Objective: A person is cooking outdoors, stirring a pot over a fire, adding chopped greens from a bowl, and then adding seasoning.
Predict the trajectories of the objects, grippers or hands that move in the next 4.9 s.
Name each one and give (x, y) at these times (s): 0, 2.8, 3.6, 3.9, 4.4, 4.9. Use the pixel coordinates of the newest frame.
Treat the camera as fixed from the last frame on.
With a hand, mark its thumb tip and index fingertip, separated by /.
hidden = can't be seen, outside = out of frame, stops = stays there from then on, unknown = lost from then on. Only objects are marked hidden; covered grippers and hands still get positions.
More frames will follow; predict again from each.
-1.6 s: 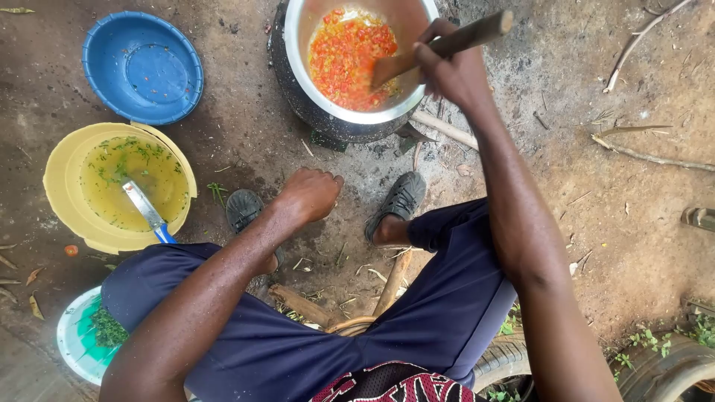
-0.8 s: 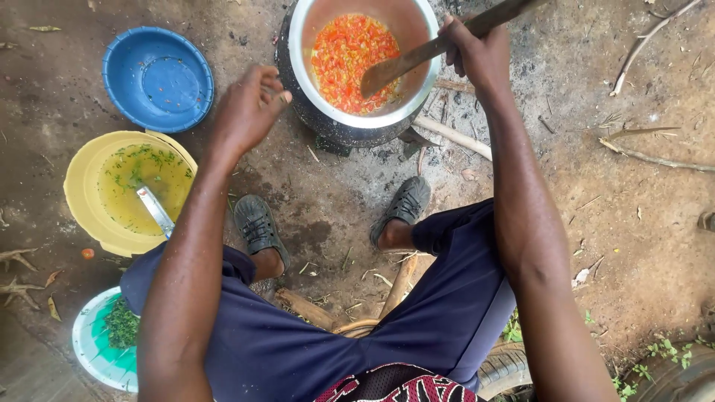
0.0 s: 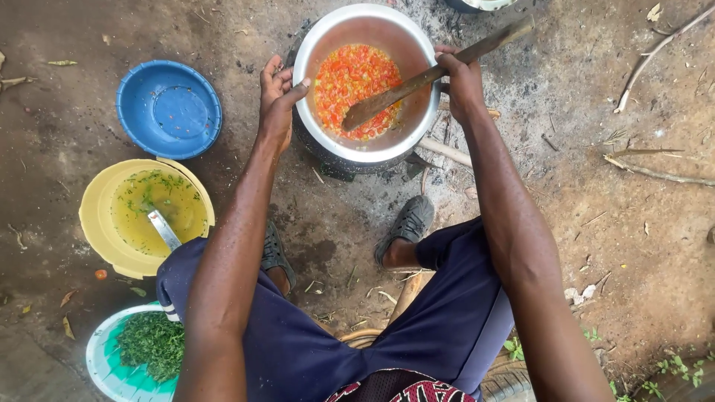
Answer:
wooden cooking spoon: (433, 74) (410, 178) (398, 171) (313, 180) (167, 105) (175, 114)
green and white plastic basin: (140, 355) (173, 334) (179, 360) (164, 357) (201, 364) (193, 368)
large metal cooking pot: (366, 84) (378, 75) stops
chopped leafy greens: (151, 344) (183, 326) (190, 347) (175, 343) (209, 348) (205, 349)
left hand: (307, 83)/(274, 55) (218, 351)/(223, 344) (234, 380)/(234, 381) (224, 375)/(222, 378) (252, 381)/(250, 379) (244, 389)/(246, 390)
right hand: (440, 58)/(434, 53) (479, 204)/(507, 178) (449, 225)/(452, 193) (353, 234)/(357, 204) (219, 160)/(222, 135) (220, 159)/(225, 129)

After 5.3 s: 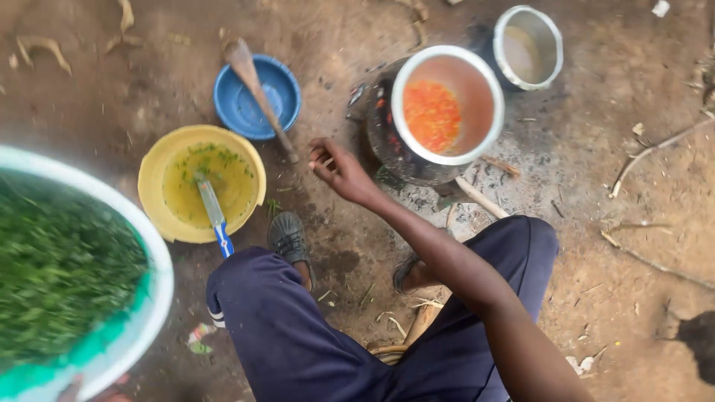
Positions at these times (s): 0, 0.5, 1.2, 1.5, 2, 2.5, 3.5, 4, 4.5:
green and white plastic basin: (56, 279) (299, 156) (406, 268) (421, 275) (416, 279) (401, 262) (407, 266) stops
chopped leafy greens: (61, 274) (331, 162) (398, 263) (408, 262) (412, 288) (403, 280) (416, 259) (392, 262) (393, 264)
left hand: (48, 368)/(93, 367) (298, 304)/(275, 285) (365, 347)/(350, 319) (380, 354)/(367, 316) (380, 352)/(366, 324) (378, 344)/(358, 314) (376, 346)/(353, 314) (377, 345)/(356, 316) (379, 346)/(358, 318)
right hand: (312, 169)/(310, 147) (543, 324)/(516, 258) (520, 322)/(566, 293) (376, 355)/(401, 269) (417, 318)/(392, 284) (429, 328)/(427, 281) (497, 287)/(481, 238) (448, 111)/(453, 86) (437, 130)/(425, 118)

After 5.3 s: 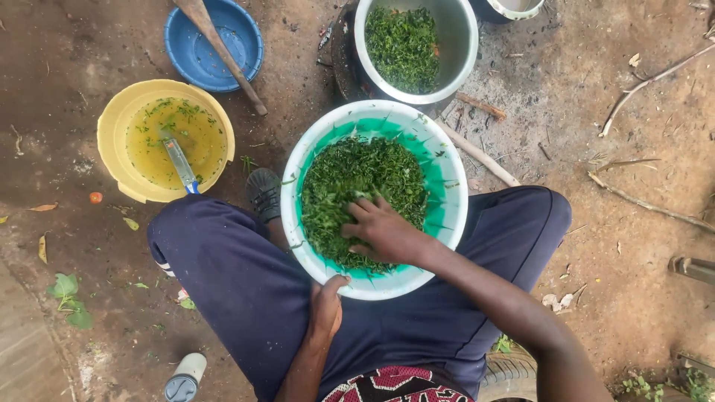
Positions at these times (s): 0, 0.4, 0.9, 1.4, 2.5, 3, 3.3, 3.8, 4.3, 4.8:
green and white plastic basin: (374, 200) (386, 200) (389, 207) (391, 201) (386, 206) stops
left hand: (347, 279)/(328, 252) (357, 280)/(341, 254) (359, 284)/(346, 256) (358, 281)/(341, 248) (356, 278)/(343, 259) (357, 278)/(346, 260) (356, 279)/(347, 260) (356, 278)/(342, 257) (354, 276)/(341, 256) (353, 281)/(330, 251)
right hand: (351, 250)/(346, 233) (333, 260)/(340, 181) (353, 246)/(335, 211) (375, 240)/(381, 197) (433, 37)/(438, 31) (400, 73)/(404, 34) (397, 50)/(396, 39) (421, 60)/(416, 48) (442, 33)/(426, 32) (331, 210)/(335, 175)

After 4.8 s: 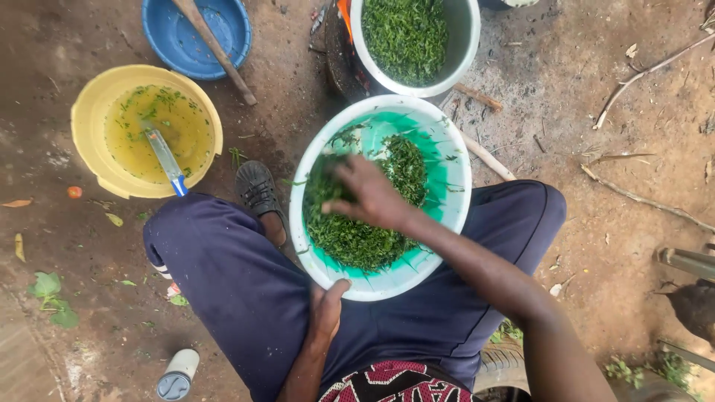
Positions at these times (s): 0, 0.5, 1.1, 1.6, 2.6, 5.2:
green and white plastic basin: (380, 199) (388, 196) (364, 199) (365, 197) (361, 190) (348, 193)
chopped leafy greens: (364, 207) (372, 218) (349, 216) (351, 217) (349, 207) (342, 199)
left hand: (349, 281)/(325, 250) (348, 279)/(329, 248) (340, 282)/(309, 250) (342, 285)/(312, 253) (341, 281)/(314, 246) (332, 273)/(308, 250)
right hand: (326, 210)/(330, 173) (346, 203)/(350, 170) (323, 263)/(331, 189) (321, 255)/(313, 196) (372, 219)/(374, 167) (401, 31)/outside

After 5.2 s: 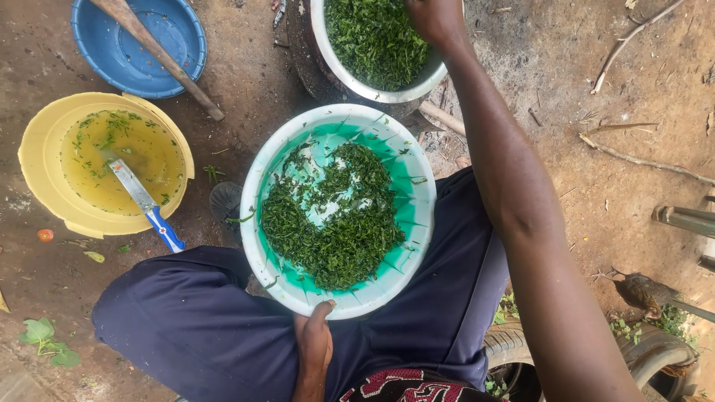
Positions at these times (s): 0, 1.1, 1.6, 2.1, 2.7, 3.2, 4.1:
green and white plastic basin: (337, 212) (338, 213) (338, 210) (341, 206) (349, 201) (321, 195) (343, 210)
chopped leafy greens: (332, 220) (333, 221) (332, 221) (334, 230) (304, 239) (311, 253) (383, 28)
left hand: (330, 303)/(302, 277) (334, 304)/(304, 279) (334, 302)/(302, 276) (332, 306)/(304, 280) (343, 300)/(324, 274) (323, 301)/(303, 282) (329, 302)/(301, 277)
right hand: (376, 24)/outside (400, 34)/outside (405, 49)/(373, 34) (368, 190)/(349, 171) (299, 293)/(298, 234) (344, 275)/(319, 233) (396, 35)/(399, 6)

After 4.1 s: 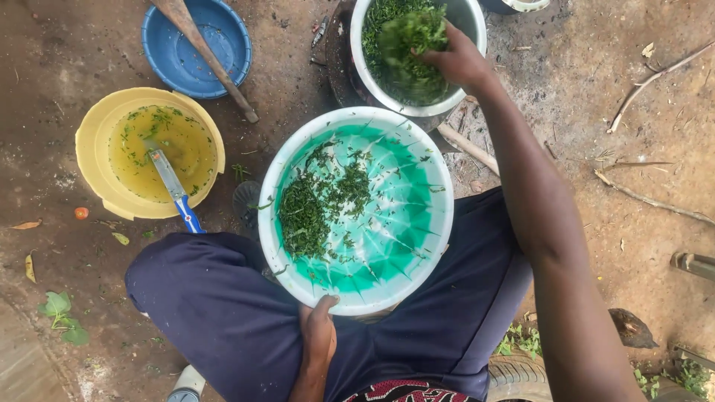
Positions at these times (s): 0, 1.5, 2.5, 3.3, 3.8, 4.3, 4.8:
green and white plastic basin: (356, 211) (354, 203) (365, 206) (365, 205) (353, 200) (358, 201) (335, 191)
right hand: (421, 54)/(426, 31) (421, 69)/(415, 60) (314, 199)/(319, 149) (348, 230)/(319, 231) (350, 239)/(323, 229) (337, 253)/(309, 255) (338, 259)/(326, 218)

